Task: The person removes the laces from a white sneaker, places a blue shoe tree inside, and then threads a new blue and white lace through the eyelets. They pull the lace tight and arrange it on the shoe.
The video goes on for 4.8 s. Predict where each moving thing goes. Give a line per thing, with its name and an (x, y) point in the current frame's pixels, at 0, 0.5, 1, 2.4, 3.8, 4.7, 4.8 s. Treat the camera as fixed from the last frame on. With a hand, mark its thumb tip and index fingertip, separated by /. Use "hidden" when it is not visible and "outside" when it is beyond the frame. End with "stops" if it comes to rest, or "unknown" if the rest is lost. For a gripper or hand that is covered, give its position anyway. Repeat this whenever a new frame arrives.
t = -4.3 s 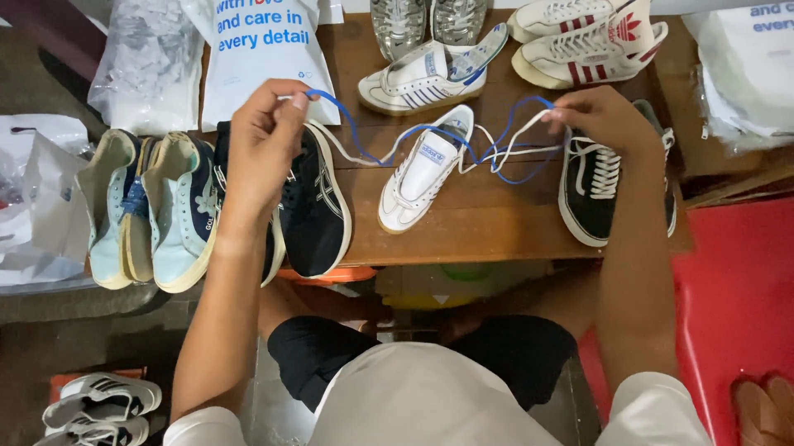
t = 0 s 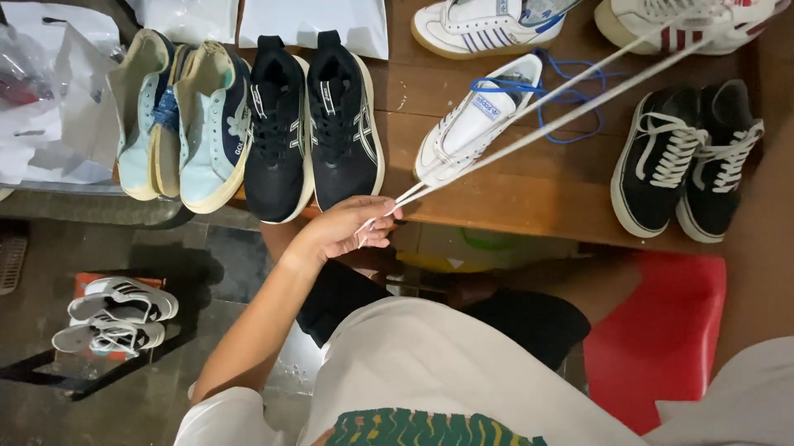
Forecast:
white shoelace: (543, 130) (539, 127) (529, 134) (497, 168) (525, 176) (439, 158) (437, 158)
left hand: (395, 202)/(399, 216) (390, 215)/(399, 225) (484, 207)/(486, 215) (489, 167)/(498, 197) (532, 143)/(538, 58) (439, 141)/(451, 149) (431, 142)/(445, 151)

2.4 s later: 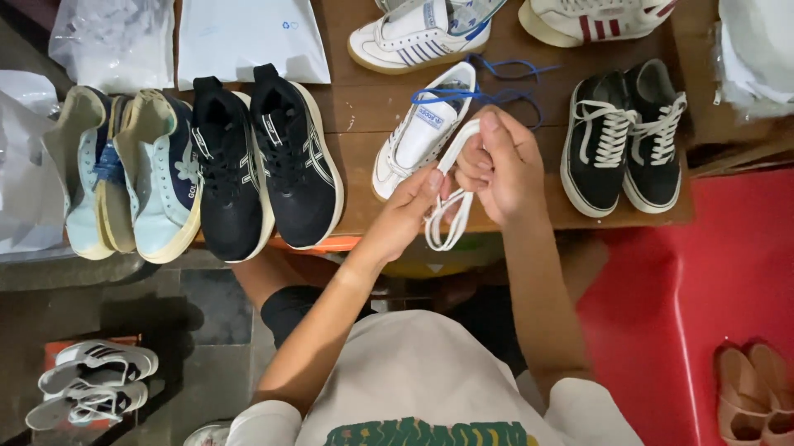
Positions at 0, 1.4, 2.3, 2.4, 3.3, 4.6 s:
white shoelace: (445, 171) (469, 176) (392, 169) (390, 170) hidden (480, 39)
blue shoelace: (494, 95) (494, 95) (494, 95) (494, 95) (494, 95) (474, 96)
left hand: (438, 172)/(452, 199) (471, 143)/(460, 64) (388, 152)/(402, 158) (382, 154)/(396, 162) (384, 187)/(378, 166) (431, 207)/(395, 161)
right hand: (486, 114)/(476, 142) (449, 99)/(438, 115) (416, 197)/(430, 152) (419, 195)/(428, 158) outside (471, 93)/(466, 85)

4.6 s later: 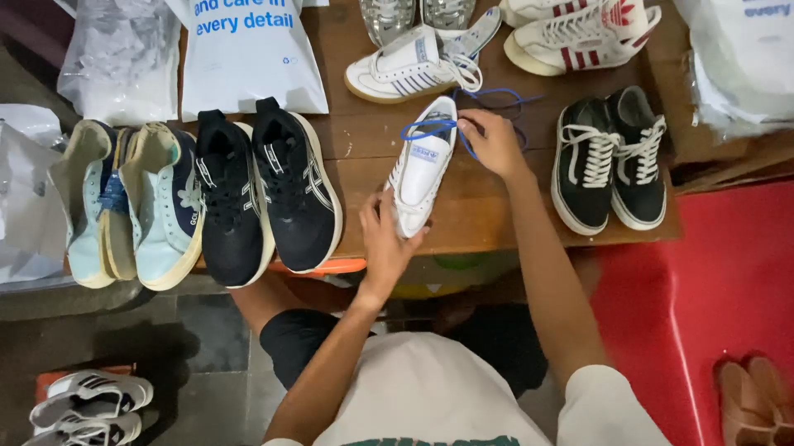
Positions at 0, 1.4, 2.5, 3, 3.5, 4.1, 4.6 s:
blue shoelace: (462, 125) (564, 144) (617, 193) (606, 181) (528, 139) (496, 170) (478, 174)
left hand: (425, 229)/(389, 186) (436, 146)/(449, 152) (477, 193)/(505, 146) (486, 209)/(489, 225) (367, 227)/(383, 227) (389, 230)/(398, 221) (401, 232)/(401, 229)
right hand: (459, 121)/(455, 113) (560, 149)/(557, 145) outside (555, 185)/(535, 159) (588, 72)/(578, 64) (432, 218)/(424, 213) (421, 218)/(416, 214)

